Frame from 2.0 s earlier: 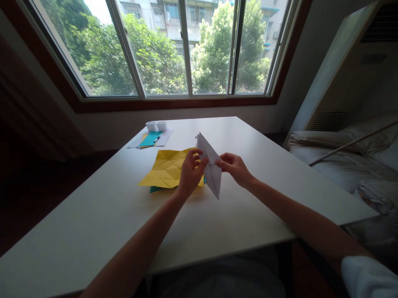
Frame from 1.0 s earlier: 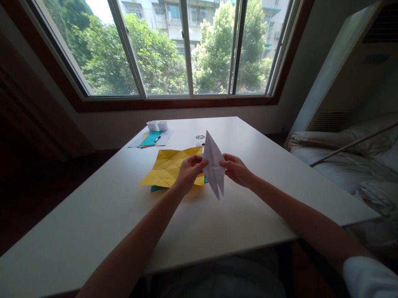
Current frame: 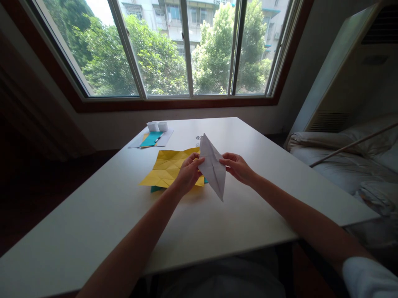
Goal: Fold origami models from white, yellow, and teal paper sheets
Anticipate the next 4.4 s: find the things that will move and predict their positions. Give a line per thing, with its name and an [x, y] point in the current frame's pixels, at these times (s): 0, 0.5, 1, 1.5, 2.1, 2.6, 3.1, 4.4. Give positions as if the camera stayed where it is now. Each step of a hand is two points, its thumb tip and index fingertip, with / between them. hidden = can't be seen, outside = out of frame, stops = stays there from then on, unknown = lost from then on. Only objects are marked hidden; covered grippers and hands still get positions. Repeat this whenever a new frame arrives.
white paper sheet: [213, 166] [210, 165] [213, 168] [209, 162] [203, 156] [210, 153] [210, 162] [213, 155]
left hand: [206, 158]/[201, 159] [206, 159]/[200, 154] [210, 165]/[207, 164] [197, 158]/[198, 161] [199, 161]/[195, 158] [204, 166]/[189, 147] [206, 166]/[209, 154] [207, 166]/[207, 156]
right hand: [220, 160]/[221, 162] [218, 163]/[216, 164] [218, 165]/[214, 165] [222, 157]/[220, 162] [219, 161]/[217, 156] [228, 147]/[227, 152] [217, 165]/[224, 151] [233, 147]/[234, 141]

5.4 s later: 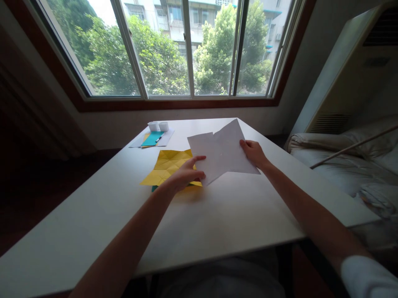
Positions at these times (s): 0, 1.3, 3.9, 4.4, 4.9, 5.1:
white paper sheet: [221, 151] [142, 176] [127, 177] stops
yellow paper sheet: [171, 167] [138, 204] [108, 201] stops
teal paper sheet: [154, 188] [160, 195] [156, 178] stops
left hand: [206, 177]/[206, 157] [138, 188]/[128, 184] unknown
right hand: [240, 141]/[240, 149] [152, 183]/[161, 174] unknown

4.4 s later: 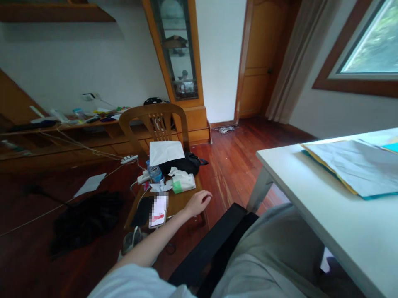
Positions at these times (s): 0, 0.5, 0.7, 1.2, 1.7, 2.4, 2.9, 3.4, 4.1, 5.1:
white paper sheet: [358, 164] [358, 164] [358, 164] [358, 164] [358, 164] [358, 164] [358, 164] [358, 164] [358, 164] [357, 154]
left hand: [209, 197]/[212, 198] outside outside unknown

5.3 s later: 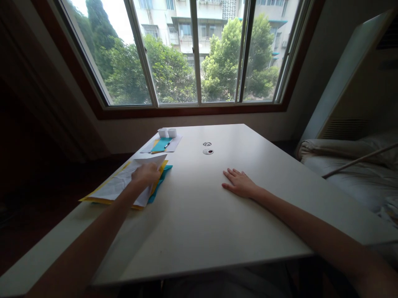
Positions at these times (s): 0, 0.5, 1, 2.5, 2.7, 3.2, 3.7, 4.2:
white paper sheet: [129, 179] [201, 177] [215, 185] [217, 181] [217, 184] [219, 191] stops
left hand: [160, 172]/[156, 172] [215, 192]/[214, 192] [211, 197]/[215, 183] [197, 176]/[195, 175] [194, 179]/[195, 179] [211, 188]/[213, 183] [215, 199]/[211, 182] [204, 209]/[205, 182]

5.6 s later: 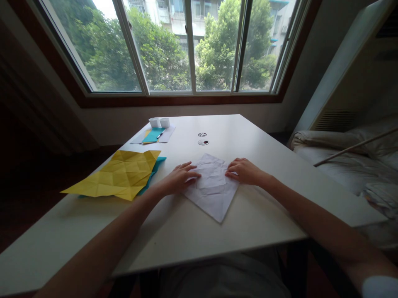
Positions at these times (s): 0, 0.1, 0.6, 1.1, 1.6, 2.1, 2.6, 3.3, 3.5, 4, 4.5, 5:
white paper sheet: [212, 182] [215, 182] [214, 179] [212, 176] [210, 172] [213, 182] [213, 182] [212, 180] [211, 179] [210, 178] [209, 178] [212, 175]
left hand: [195, 181]/[202, 178] [201, 186]/[206, 184] [192, 171]/[186, 170] [192, 171]/[188, 157] [189, 173]/[190, 168] [192, 173]/[197, 173] [214, 191]/[210, 172] [198, 190]/[194, 169] [196, 189]/[194, 169] [196, 187]/[194, 168] [192, 192]/[194, 168] [188, 170]/[184, 156]
right hand: [226, 175]/[226, 177] [227, 173]/[225, 172] [235, 176]/[234, 161] [233, 176]/[233, 164] [234, 171]/[233, 168] [233, 169]/[228, 170] [216, 187]/[212, 172] [235, 194]/[222, 174] [235, 189]/[226, 182] [234, 192]/[229, 185] [236, 182]/[234, 185] [238, 158]/[237, 160]

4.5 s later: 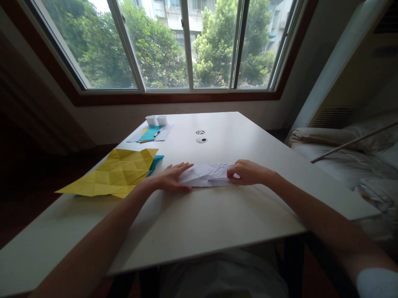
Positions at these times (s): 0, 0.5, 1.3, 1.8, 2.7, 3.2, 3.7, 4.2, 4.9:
white paper sheet: [207, 175] [210, 172] [208, 175] [209, 171] [213, 181] [212, 180] [208, 180] [204, 180] [210, 174]
left hand: [189, 189]/[192, 165] [186, 167]/[181, 153] [182, 175]/[181, 167] [178, 169]/[180, 167] [216, 187]/[213, 171] [203, 182]/[186, 168] [198, 180]/[185, 165] [190, 168]/[185, 160] [195, 180]/[191, 168]
right hand: [234, 179]/[232, 182] [235, 154]/[235, 157] [237, 168]/[239, 166] [239, 165]/[238, 164] [216, 183]/[210, 170] [226, 186]/[225, 165] [230, 183]/[222, 172] [226, 169]/[224, 170] [232, 171]/[226, 168]

